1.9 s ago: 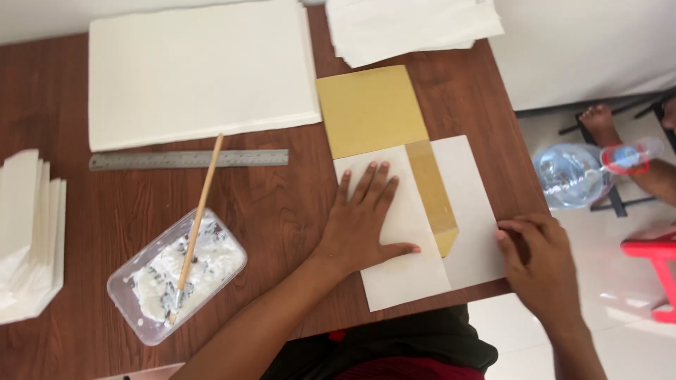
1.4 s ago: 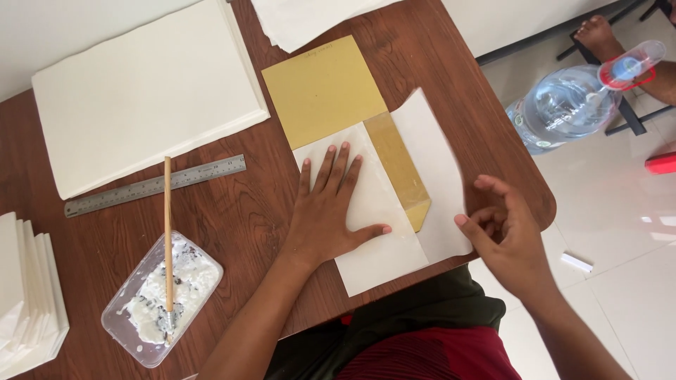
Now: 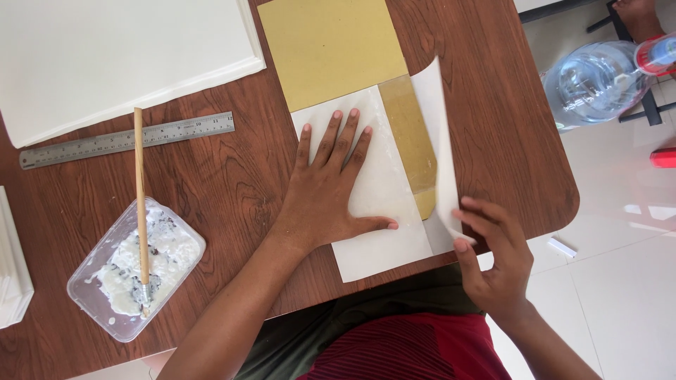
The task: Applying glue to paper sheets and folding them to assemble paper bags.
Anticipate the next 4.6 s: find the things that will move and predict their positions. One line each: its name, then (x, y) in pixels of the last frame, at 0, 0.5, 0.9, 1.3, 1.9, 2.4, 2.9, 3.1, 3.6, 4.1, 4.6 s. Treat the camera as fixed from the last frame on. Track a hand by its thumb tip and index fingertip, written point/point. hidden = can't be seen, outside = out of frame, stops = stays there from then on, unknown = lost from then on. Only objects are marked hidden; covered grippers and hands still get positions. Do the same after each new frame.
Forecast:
left hand: (400, 228)/(369, 126) (398, 230)/(369, 129) (398, 230)/(370, 128) (399, 230)/(370, 127) (399, 230)/(370, 128) (399, 231)/(371, 128) (393, 205)/(368, 123) (392, 203)/(372, 123) (389, 208)/(377, 129) (389, 217)/(377, 127) (368, 163)/(359, 109)
right hand: (459, 237)/(459, 215) (448, 243)/(449, 200) (440, 247)/(435, 249) (437, 246)/(431, 247) (437, 250)/(432, 250) (439, 253)/(433, 256) (461, 223)/(446, 195) (432, 189)/(427, 122) (409, 190)/(408, 116) (391, 176)/(376, 106) (386, 159)/(365, 111)

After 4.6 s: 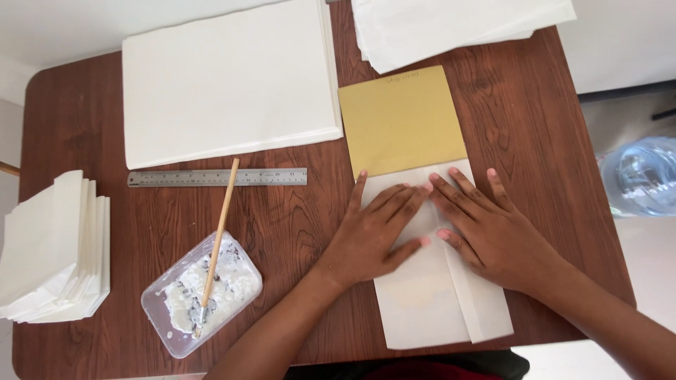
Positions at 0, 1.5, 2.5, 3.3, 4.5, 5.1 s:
white paper sheet folded into a bag: (435, 253) (427, 298) (432, 276) (418, 272) (423, 267) (428, 267)
yellow cardboard template: (402, 122) (402, 142) stops
left hand: (427, 239)/(426, 189) outside/(410, 334) (390, 343)/(414, 306) (395, 321)/(423, 277) (407, 286)/(403, 284) (425, 259)/(417, 263)
right hand: (442, 235)/(429, 189) (474, 369)/(478, 351) (475, 355)/(474, 367) (471, 340)/(469, 300) (462, 302)/(455, 289) (450, 271)/(451, 272)

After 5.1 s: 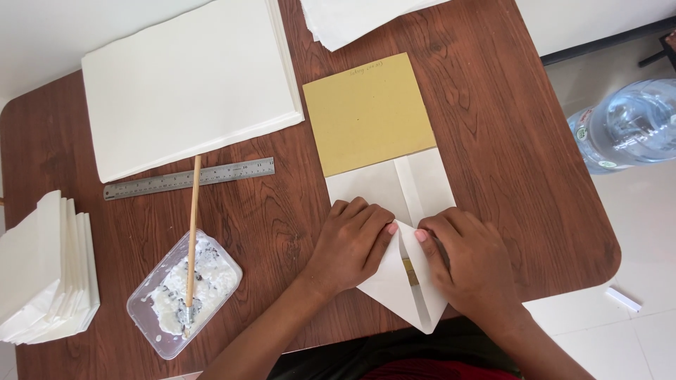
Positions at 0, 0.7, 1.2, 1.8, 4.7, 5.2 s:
white paper sheet folded into a bag: (398, 232) (391, 226) (391, 226) (389, 226) (412, 164) (399, 190)
wooden glue brush: (193, 243) (193, 243) (193, 243) (193, 243) hidden (230, 241)
left hand: (391, 224)/(387, 230) (388, 230)/(371, 232) (379, 217)/(370, 225) (381, 211)/(373, 217) (433, 208)/(442, 192) (425, 225)/(431, 197)
right hand: (421, 234)/(425, 235) (414, 227)/(415, 218) (414, 221)/(416, 224) (415, 222)/(426, 221) unknown

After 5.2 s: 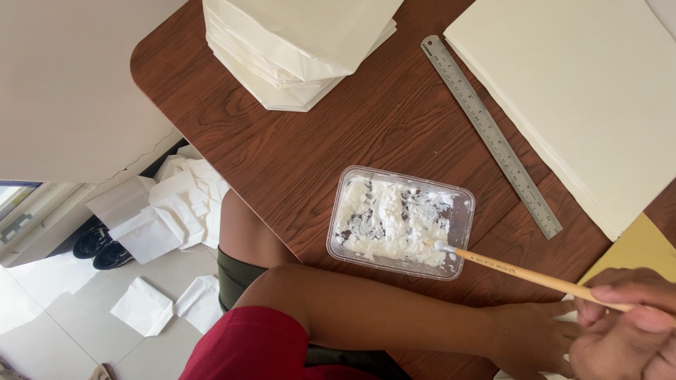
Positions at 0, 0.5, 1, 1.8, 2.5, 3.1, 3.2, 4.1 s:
white paper sheet folded into a bag: (560, 338) (533, 375) outside outside outside outside outside outside
wooden glue brush: (549, 282) (607, 286) outside outside outside outside outside outside
left hand: outside/(582, 379) outside/(581, 368) outside/(602, 378) outside stops
right hand: (617, 289)/(600, 290) (658, 296)/(628, 294) outside outside outside outside outside outside

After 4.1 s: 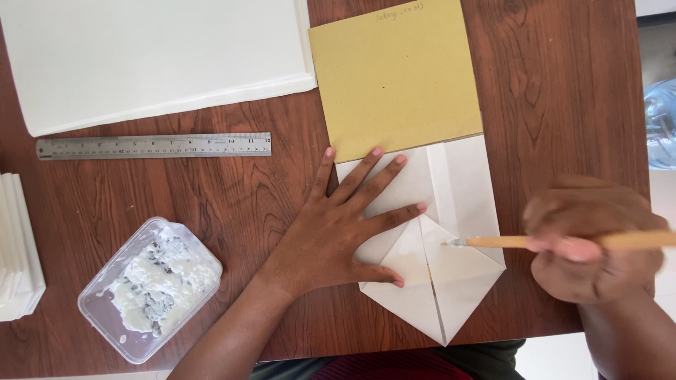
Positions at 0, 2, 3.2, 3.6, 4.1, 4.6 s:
white paper sheet folded into a bag: (425, 231) (421, 215) (398, 255) (401, 253) (402, 255) (403, 259)
wooden glue brush: (560, 243) (329, 168) (138, 230) stops
left hand: (410, 285)/(425, 204) (423, 266)/(427, 187) (375, 266)/(360, 259) (376, 261)/(373, 260) (377, 267)/(378, 265) (383, 265)/(387, 264)
right hand: (579, 244)/(538, 234) (351, 139)/(363, 157) (423, 269)/(428, 243) (417, 265)/(421, 245) (422, 258)/(420, 246) (417, 266)/(407, 236)

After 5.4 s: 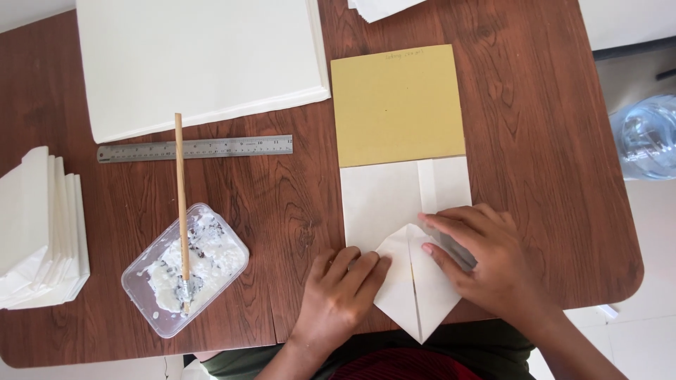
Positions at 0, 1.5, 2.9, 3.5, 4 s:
left hand: (373, 264)/(384, 258) (419, 289)/(409, 247) (407, 312)/(406, 274) (402, 312)/(401, 279) (387, 306)/(394, 277)
right hand: (426, 246)/(418, 220) (420, 240)/(412, 228) (407, 250)/(401, 252) (409, 271)/(405, 275) (412, 275)/(415, 261)

